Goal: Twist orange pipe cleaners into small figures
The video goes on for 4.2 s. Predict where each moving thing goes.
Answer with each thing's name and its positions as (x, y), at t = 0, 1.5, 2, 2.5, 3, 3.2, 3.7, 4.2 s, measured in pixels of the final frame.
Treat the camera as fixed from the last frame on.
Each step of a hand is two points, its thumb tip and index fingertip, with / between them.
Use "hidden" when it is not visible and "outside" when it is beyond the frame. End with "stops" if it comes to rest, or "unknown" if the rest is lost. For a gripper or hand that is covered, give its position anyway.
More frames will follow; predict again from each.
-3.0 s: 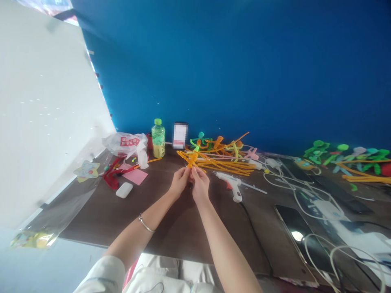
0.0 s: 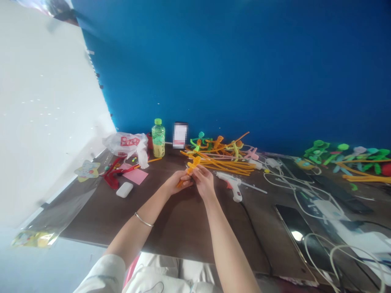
orange pipe cleaner figure: (191, 169) (190, 165) (185, 163) (190, 165) (191, 164) (188, 164) (187, 164) (190, 164)
left hand: (190, 170)/(190, 174) (188, 168)/(190, 166) (186, 167)/(184, 163) (187, 169)/(184, 164) (189, 170)/(186, 168) (189, 171)/(186, 167) (188, 171)/(185, 168) (192, 171)/(193, 168)
right hand: (194, 169)/(196, 165) (200, 166)/(202, 162) (190, 171)/(190, 168) (187, 171)/(187, 170) (189, 170)/(190, 170) stops

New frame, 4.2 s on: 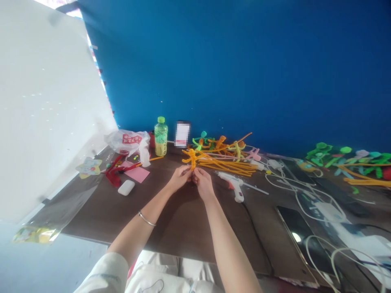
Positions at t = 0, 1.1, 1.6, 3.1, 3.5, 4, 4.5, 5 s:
orange pipe cleaner figure: (193, 164) (192, 165) (189, 164) (191, 164) (192, 165) (185, 165) stops
left hand: (195, 171)/(195, 168) (191, 171)/(192, 168) (190, 170)/(190, 167) (191, 169)/(191, 168) (191, 171)/(191, 171) (188, 168)/(189, 168) (188, 169)/(188, 168) (185, 167)/(184, 167)
right hand: (194, 168)/(193, 171) (193, 172)/(192, 169) (189, 172)/(190, 168) (193, 172)/(189, 174) (193, 173)/(188, 176) (192, 173)/(189, 172) (194, 172)/(188, 171) (190, 175)/(184, 171)

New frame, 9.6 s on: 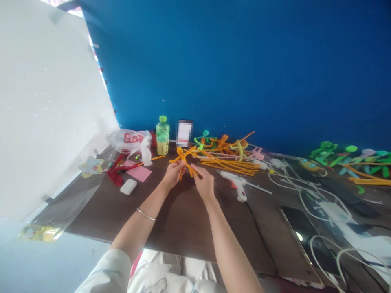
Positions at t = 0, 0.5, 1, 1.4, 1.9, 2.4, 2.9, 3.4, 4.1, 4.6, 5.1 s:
right hand: (194, 171)/(190, 165) (196, 167)/(192, 174) (193, 171)/(193, 169) (196, 171)/(192, 169) (197, 169)/(195, 170) (191, 172)/(186, 171) (196, 168)/(192, 170) (196, 170)/(198, 170) (197, 170)/(194, 167) (195, 167)/(194, 175) (205, 164)/(200, 169)

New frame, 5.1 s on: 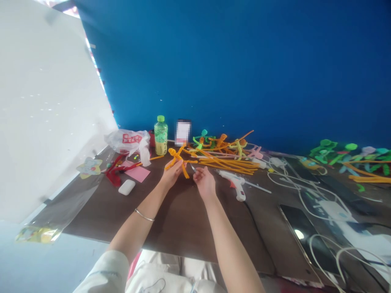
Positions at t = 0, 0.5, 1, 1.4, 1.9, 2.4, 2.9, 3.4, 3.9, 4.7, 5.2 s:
orange pipe cleaner figure: (179, 159) (189, 159) (185, 163) (185, 164) (182, 165) (183, 165) (183, 165) (182, 165) (178, 161) stops
left hand: (182, 161)/(180, 160) (185, 167)/(186, 160) (185, 164)/(184, 162) (186, 164)/(184, 163) (187, 165)/(183, 165) (188, 166)/(185, 165) (186, 164)/(185, 164) (187, 167)/(184, 164) (181, 161)/(179, 161) (188, 167)/(187, 162) (186, 167)/(186, 164)
right hand: (203, 164)/(198, 169) (197, 167)/(195, 166) (195, 167)/(199, 162) (193, 167)/(194, 167) (193, 170)/(190, 171) (195, 167)/(195, 168) (195, 169)/(193, 164) (194, 167)/(192, 172) (199, 166)/(201, 163) (194, 171)/(188, 167) (190, 171)/(187, 168)

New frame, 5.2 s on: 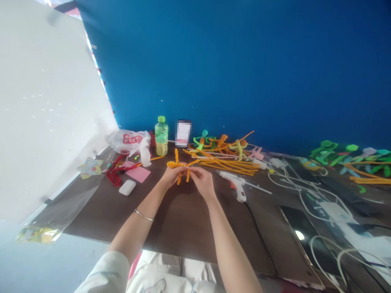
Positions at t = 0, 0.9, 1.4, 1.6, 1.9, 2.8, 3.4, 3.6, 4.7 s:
right hand: (190, 171)/(188, 169) (191, 170)/(193, 171) (192, 171)/(191, 171) (193, 169)/(191, 171) (192, 169)/(193, 168) (193, 167)/(193, 175) (190, 172)/(188, 172) (193, 169)/(192, 170) (195, 170)/(190, 168)

